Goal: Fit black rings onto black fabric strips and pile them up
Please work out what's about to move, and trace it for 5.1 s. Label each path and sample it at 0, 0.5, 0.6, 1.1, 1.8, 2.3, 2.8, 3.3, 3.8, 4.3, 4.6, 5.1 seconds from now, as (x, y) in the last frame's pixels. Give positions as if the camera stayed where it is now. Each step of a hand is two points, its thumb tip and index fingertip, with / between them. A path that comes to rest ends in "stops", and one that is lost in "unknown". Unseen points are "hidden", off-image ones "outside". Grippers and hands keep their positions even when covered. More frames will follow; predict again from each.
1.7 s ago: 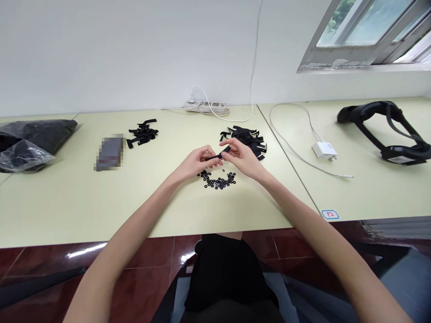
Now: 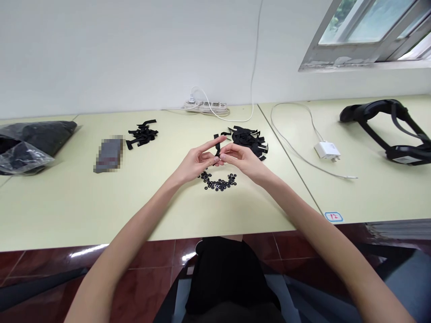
black fabric strip: (218, 149) (218, 149) (218, 149) (217, 147) (221, 149) (222, 149) (219, 154) (221, 155) (218, 157) (205, 143) stops
left hand: (223, 158)/(226, 137) (221, 156)/(224, 148) (221, 156)/(223, 148) (222, 159)/(224, 140) (223, 162)/(229, 144) (223, 162)/(229, 144) (217, 146)/(219, 153) (222, 155)/(220, 160) (222, 153)/(220, 159) (207, 141)/(202, 147) stops
right hand: (219, 154)/(221, 157) (219, 153)/(222, 154) (220, 152)/(222, 154) (220, 152)/(222, 154) (220, 154)/(221, 152) (220, 153)/(222, 155) (228, 148)/(223, 151) (225, 152)/(220, 157) (224, 154)/(219, 157) (213, 174)/(208, 176) (211, 176)/(206, 178) (214, 174)/(209, 176)

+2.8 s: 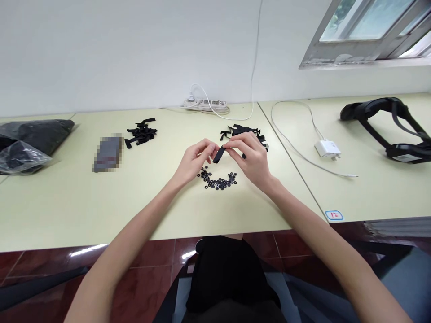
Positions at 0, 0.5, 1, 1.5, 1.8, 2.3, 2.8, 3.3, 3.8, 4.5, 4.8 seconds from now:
black fabric strip: (220, 153) (222, 155) (218, 157) (205, 142) (206, 143) (206, 143) (208, 143) (217, 150) stops
small black ring: hidden hidden hidden hidden hidden hidden (210, 174) (219, 151) (221, 151) hidden hidden
left hand: (217, 146)/(220, 152) (222, 154)/(220, 159) (222, 152)/(221, 158) (207, 140)/(202, 146) (208, 141)/(204, 148) (209, 141)/(204, 147) (210, 142)/(205, 148) (219, 151)/(215, 154) (222, 153)/(218, 155) stops
right hand: (229, 147)/(223, 150) (226, 151)/(221, 157) (224, 153)/(220, 156) (214, 174)/(208, 175) (211, 176)/(206, 177) (214, 173)/(209, 175) (211, 174)/(210, 176) (220, 152)/(223, 156) (222, 151)/(224, 154) (221, 152)/(224, 158) (220, 152)/(223, 158)

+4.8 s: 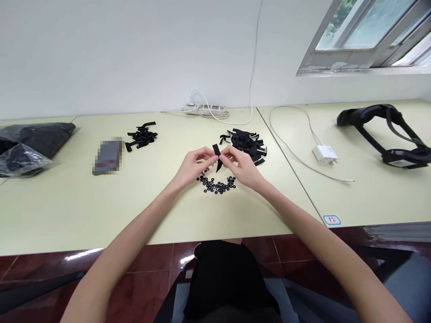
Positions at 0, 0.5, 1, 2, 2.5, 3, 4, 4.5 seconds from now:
black fabric strip: (218, 156) (219, 158) (218, 156) (216, 152) (216, 155) (220, 152) (211, 148) (147, 131)
left hand: (221, 159)/(217, 161) (222, 159)/(216, 162) (221, 157)/(214, 161) (220, 157)/(217, 160) (219, 156)/(217, 157) (219, 155)/(218, 152) (210, 148)/(205, 147) (156, 137)/(153, 132)
right hand: (219, 156)/(222, 161) (220, 157)/(224, 162) (222, 153)/(223, 158) (222, 155)/(222, 156) (224, 156)/(222, 156) (223, 150)/(224, 152) (229, 147)/(228, 148) (248, 143)/(243, 141)

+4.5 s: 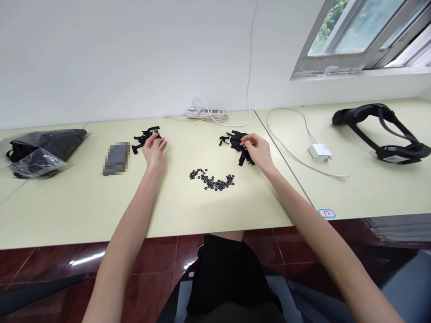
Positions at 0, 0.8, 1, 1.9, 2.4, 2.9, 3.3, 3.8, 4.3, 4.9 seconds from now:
black fabric strip: hidden (230, 142) (233, 147) (220, 157) (221, 157) (224, 160) (211, 153) (212, 149) (214, 146) (217, 147)
small black ring: hidden hidden hidden hidden hidden hidden (215, 179) (215, 175) (220, 157) (219, 152)
left hand: (160, 140)/(158, 135) (164, 136)/(160, 132) (185, 144)/(188, 140) (219, 159)/(217, 160) (223, 168)/(223, 168) (223, 170)/(227, 168) (215, 157)/(216, 147) (216, 157)/(216, 143) (218, 158)/(218, 138) (221, 161)/(221, 136)
right hand: (246, 143)/(241, 142) (230, 152)/(224, 147) (231, 150)/(224, 147) (223, 149)/(223, 148) (222, 150)/(220, 151) (222, 152)/(220, 152) (218, 178)/(216, 180) (216, 176)/(217, 179) (218, 159)/(221, 159) (218, 154)/(219, 150)

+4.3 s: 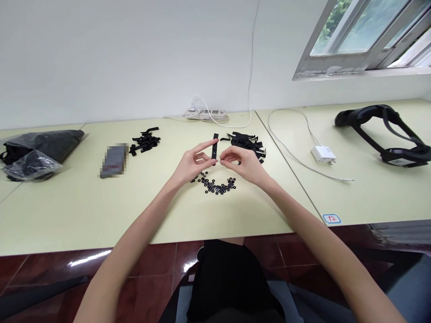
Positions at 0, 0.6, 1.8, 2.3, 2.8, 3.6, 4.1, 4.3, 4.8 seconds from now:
black fabric strip: (215, 149) (218, 150) (222, 152) (223, 164) (219, 164) (213, 159) (217, 162) stops
small black ring: hidden hidden hidden hidden hidden hidden (212, 180) (213, 180) (222, 153)
left hand: (220, 161)/(219, 140) (222, 165)/(223, 138) (224, 165)/(225, 139) (221, 160)/(222, 155) (217, 159)/(219, 158) (212, 155)/(214, 154) (215, 159)/(218, 159) stops
right hand: (220, 162)/(222, 162) (219, 158)/(221, 153) (221, 155)/(221, 155) (228, 157)/(223, 160) (226, 161)/(220, 163) (216, 173)/(215, 176) (214, 177)/(214, 182) (213, 177)/(215, 181) (223, 154)/(222, 154)

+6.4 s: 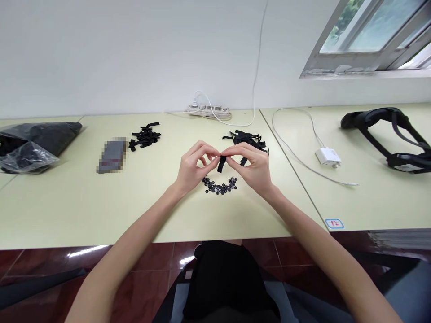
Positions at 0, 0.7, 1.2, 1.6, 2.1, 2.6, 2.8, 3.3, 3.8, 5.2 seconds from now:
black fabric strip: (222, 162) (222, 162) (222, 162) (222, 163) (222, 162) (222, 162) (223, 162) (224, 162) (222, 160) (227, 154)
left hand: (219, 158)/(220, 156) (219, 157)/(222, 154) (219, 158)/(222, 156) (219, 158)/(220, 157) (219, 158)/(221, 156) (218, 156)/(220, 156) (219, 157)/(221, 156) (219, 157)/(221, 156) (220, 155)/(220, 155) (217, 148)/(216, 154)

